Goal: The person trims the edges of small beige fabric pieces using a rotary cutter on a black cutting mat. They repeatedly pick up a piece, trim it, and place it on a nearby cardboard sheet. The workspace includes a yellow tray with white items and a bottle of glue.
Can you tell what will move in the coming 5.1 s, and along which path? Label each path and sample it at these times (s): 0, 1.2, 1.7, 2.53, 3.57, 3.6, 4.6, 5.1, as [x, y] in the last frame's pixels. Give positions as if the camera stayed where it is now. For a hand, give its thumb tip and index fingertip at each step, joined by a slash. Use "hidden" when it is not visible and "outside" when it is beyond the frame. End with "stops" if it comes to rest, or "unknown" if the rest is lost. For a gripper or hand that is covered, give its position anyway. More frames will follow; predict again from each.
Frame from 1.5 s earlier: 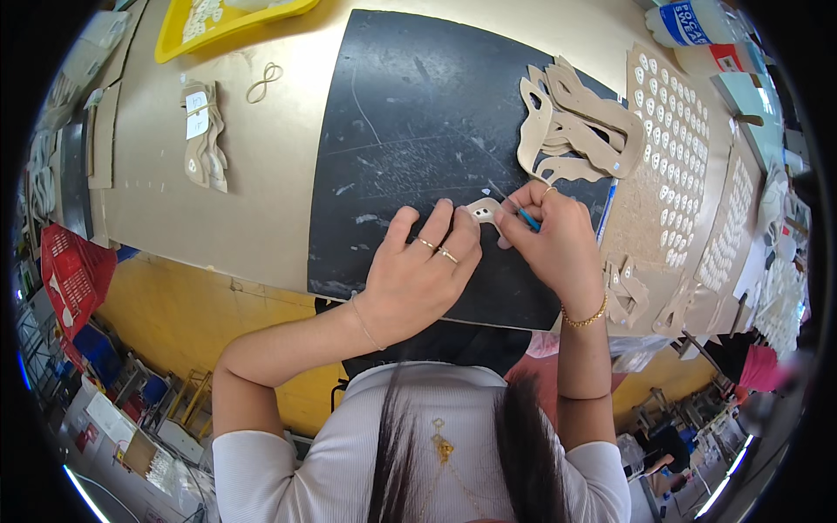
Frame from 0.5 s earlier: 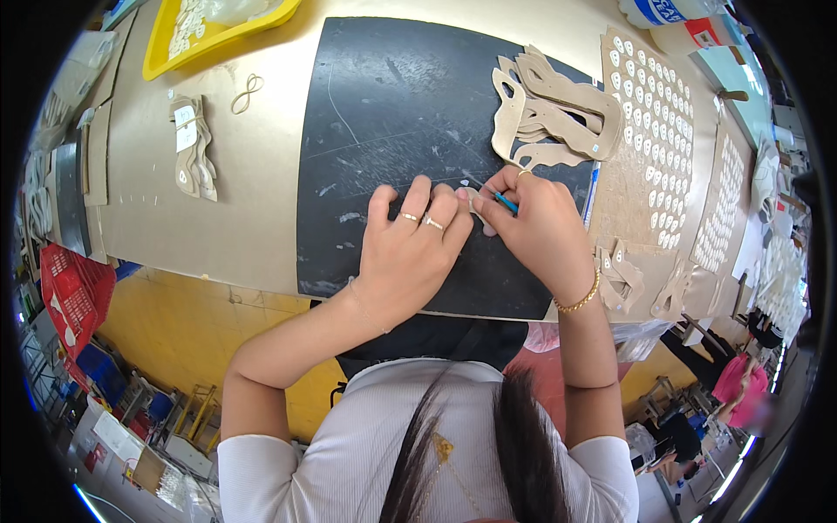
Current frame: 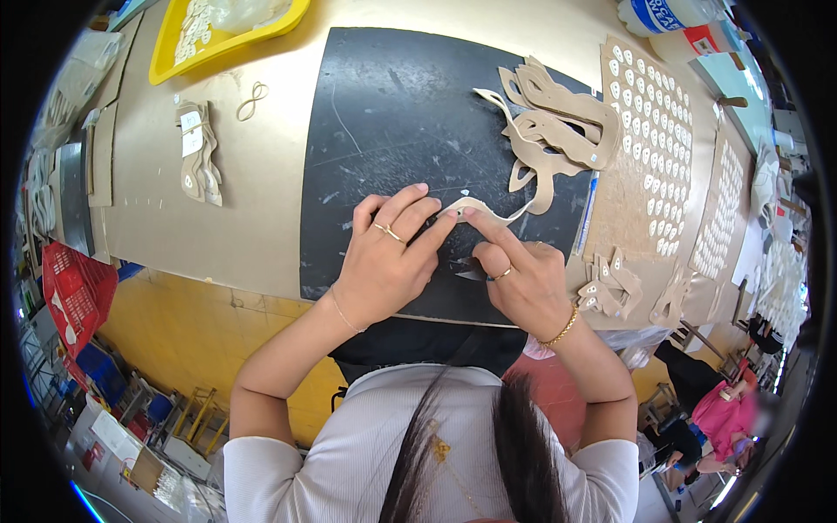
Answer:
blue-handled thread snips: [476, 275] [495, 202] [493, 201] [479, 266] [472, 269] [476, 267] [477, 196] [616, 310]
wavy beige fabric piece: [523, 212] [498, 169] [497, 166] [528, 199] [521, 202] [524, 200] [455, 169] [566, 271]
left hand: [424, 249]/[450, 214] [444, 206]/[446, 187] [445, 207]/[447, 187] [436, 214]/[447, 195] [441, 222]/[450, 202] [442, 222]/[450, 202] [422, 240]/[439, 212] [424, 269]/[444, 235]
right hand: [482, 258]/[485, 254] [472, 209]/[488, 195] [472, 211]/[485, 193] [484, 254]/[459, 227] [489, 263]/[467, 225] [488, 263]/[468, 226] [472, 214]/[488, 194] [601, 307]/[602, 287]

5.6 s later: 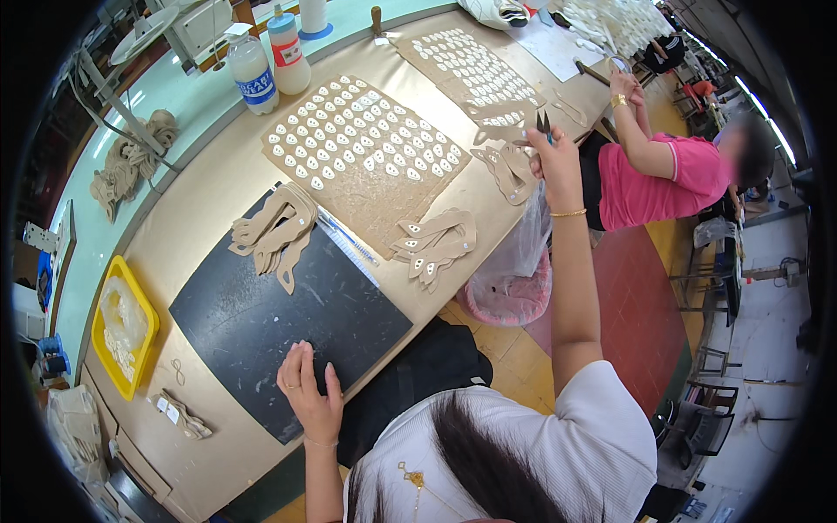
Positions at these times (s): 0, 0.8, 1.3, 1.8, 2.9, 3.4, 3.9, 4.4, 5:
blue-handled thread snips: [545, 128] [410, 163] [395, 169] [400, 170] [303, 248] [290, 237] [303, 248] [306, 301] [305, 306]
wavy beige fabric piece: [507, 122] [509, 160] hidden hidden hidden hidden hidden hidden hidden
wavy beige fabric piece: hidden hidden hidden hidden [267, 249] [273, 254] [270, 251] [290, 268] [295, 276]
small white eyelet tab: hidden [395, 169] [391, 172] [386, 175] [292, 325] stops
left hand: [326, 369]/[307, 345] [373, 339]/[369, 312] [409, 282]/[400, 253] [408, 277]/[400, 250] [302, 344]/[288, 333] [297, 335]/[278, 330] [294, 347]/[265, 340] [303, 366]/[282, 353] [315, 367]/[295, 343]
right hand: [526, 128]/[528, 131] [422, 161]/[415, 161] [402, 161]/[402, 165] [406, 182]/[404, 174] [290, 266]/[283, 244] [285, 246]/[280, 231] [303, 241]/[283, 242] [294, 321]/[299, 304] [295, 325]/[307, 305]

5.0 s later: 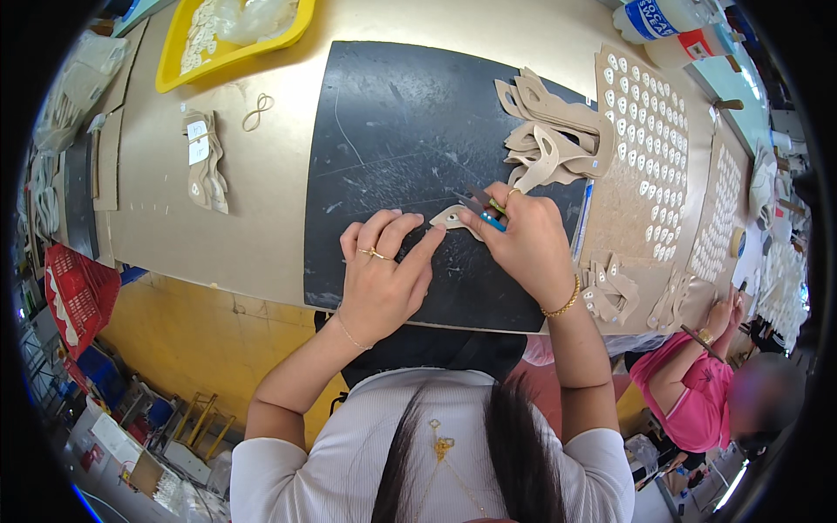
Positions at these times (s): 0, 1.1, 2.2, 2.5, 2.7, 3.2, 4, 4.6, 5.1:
blue-handled thread snips: [487, 212] [494, 210] [525, 194] [524, 181] [521, 178] [511, 194] [472, 262] [450, 255] [425, 227]
wavy beige fabric piece: [521, 186] [499, 231] [515, 234] [518, 224] [518, 225] [497, 226] [532, 204] [529, 209] [507, 185]
left hand: [420, 261]/[438, 230] [426, 257]/[449, 225] [470, 247]/[470, 223] [478, 239]/[476, 221] [478, 236]/[479, 217] [444, 252]/[463, 217] [429, 256]/[448, 217] [412, 255]/[432, 221] [399, 232]/[418, 203]
right hand: [458, 215]/[486, 211] [467, 218]/[492, 204] [496, 204]/[522, 196] [498, 196]/[526, 187] [496, 197]/[524, 189] [486, 201]/[510, 192] [487, 252]/[470, 211] [466, 248]/[455, 221] [446, 227]/[436, 208]

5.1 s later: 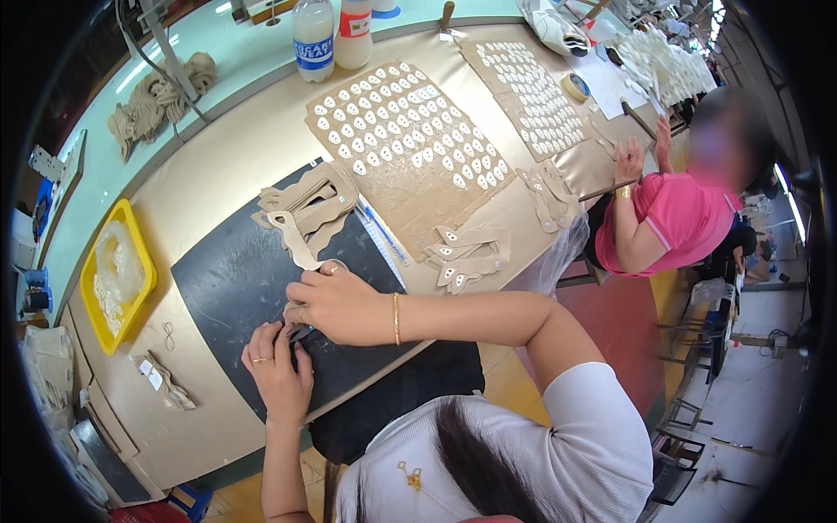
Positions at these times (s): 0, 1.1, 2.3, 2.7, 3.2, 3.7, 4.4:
blue-handled thread snips: [301, 332] [341, 328] [398, 279] [581, 175] [570, 219] [468, 177] [461, 178]
wavy beige fabric piece: [318, 264] [331, 270] [339, 292] [542, 155] [555, 187] [559, 186] hidden
left hand: [294, 348]/[285, 322] [299, 343]/[294, 313] [273, 334]/[259, 308] [268, 335]/[258, 309] [281, 335]/[271, 308] [420, 277]/[428, 250] [426, 275]/[433, 249]
right hand: [314, 322]/[298, 316] [352, 306]/[311, 306] [360, 297]/[369, 288] [549, 170]/[553, 167] [556, 215]/[576, 211] [478, 169]/[475, 172] [465, 190]/[468, 180]

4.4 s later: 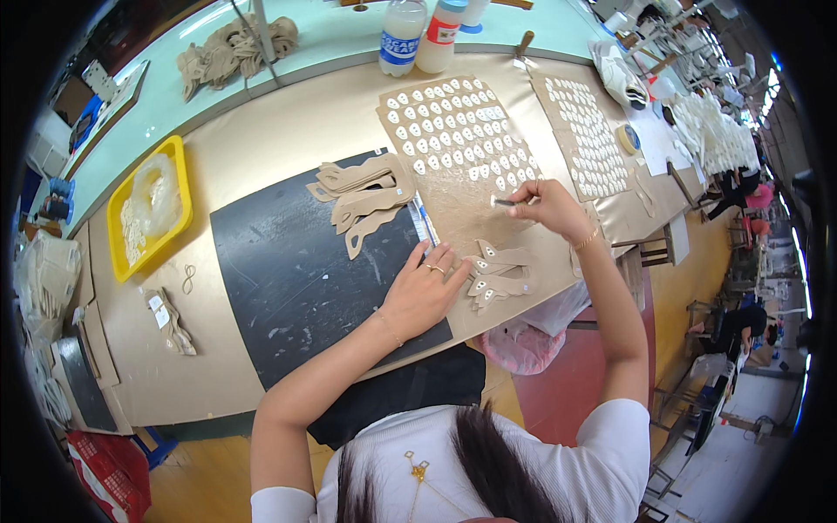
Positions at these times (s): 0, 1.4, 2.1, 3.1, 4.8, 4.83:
blue-handled thread snips: [507, 203] [381, 214] [354, 258] stops
wavy beige fabric piece: hidden [356, 205] [351, 233] [354, 276] stops
small white eyelet tab: [494, 201] [329, 277] [329, 283] stops
left hand: [455, 285]/[467, 262] [326, 298]/[319, 285] [317, 317]/[307, 303] [328, 323]/[322, 294] [329, 314]/[323, 298] [329, 315]/[323, 298]
right hand: [508, 215]/[513, 206] [387, 209]/[368, 198] [332, 275]/[347, 269] [329, 273]/[354, 268] [337, 274]/[364, 259] [336, 274]/[364, 258]

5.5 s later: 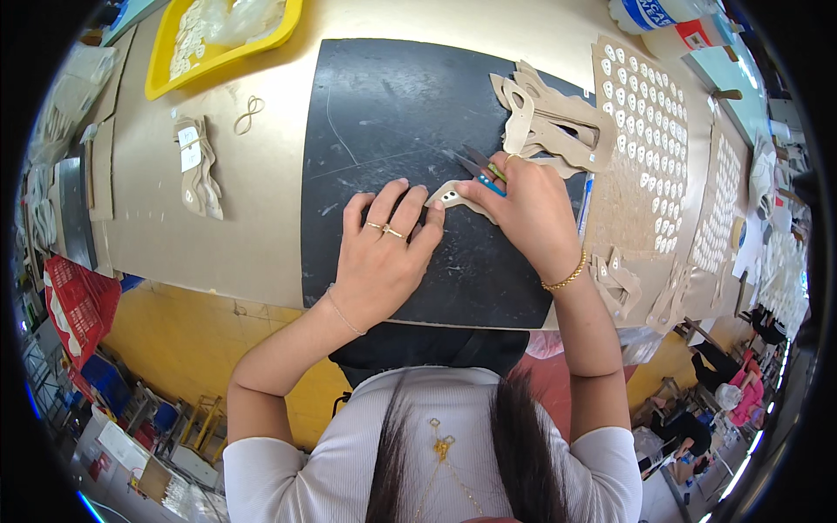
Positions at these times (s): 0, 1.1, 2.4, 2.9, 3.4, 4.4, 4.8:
blue-handled thread snips: [484, 174] [478, 168] [479, 167] [486, 168] [484, 169] [539, 192] [532, 219]
wavy beige fabric piece: [485, 209] [477, 204] [475, 199] [491, 207] [489, 207] [503, 203] [504, 238]
left hand: [425, 231]/[434, 210] [417, 226]/[436, 192] [417, 222]/[435, 190] [427, 225]/[450, 199] [416, 227]/[442, 194] [420, 207]/[445, 187] [427, 242]/[452, 230]
right hand: [456, 187]/[498, 189] [448, 184]/[494, 188] [458, 192]/[486, 176] [461, 192]/[489, 183] [460, 191]/[489, 181] [521, 188]/[534, 186] [514, 215]/[528, 202]

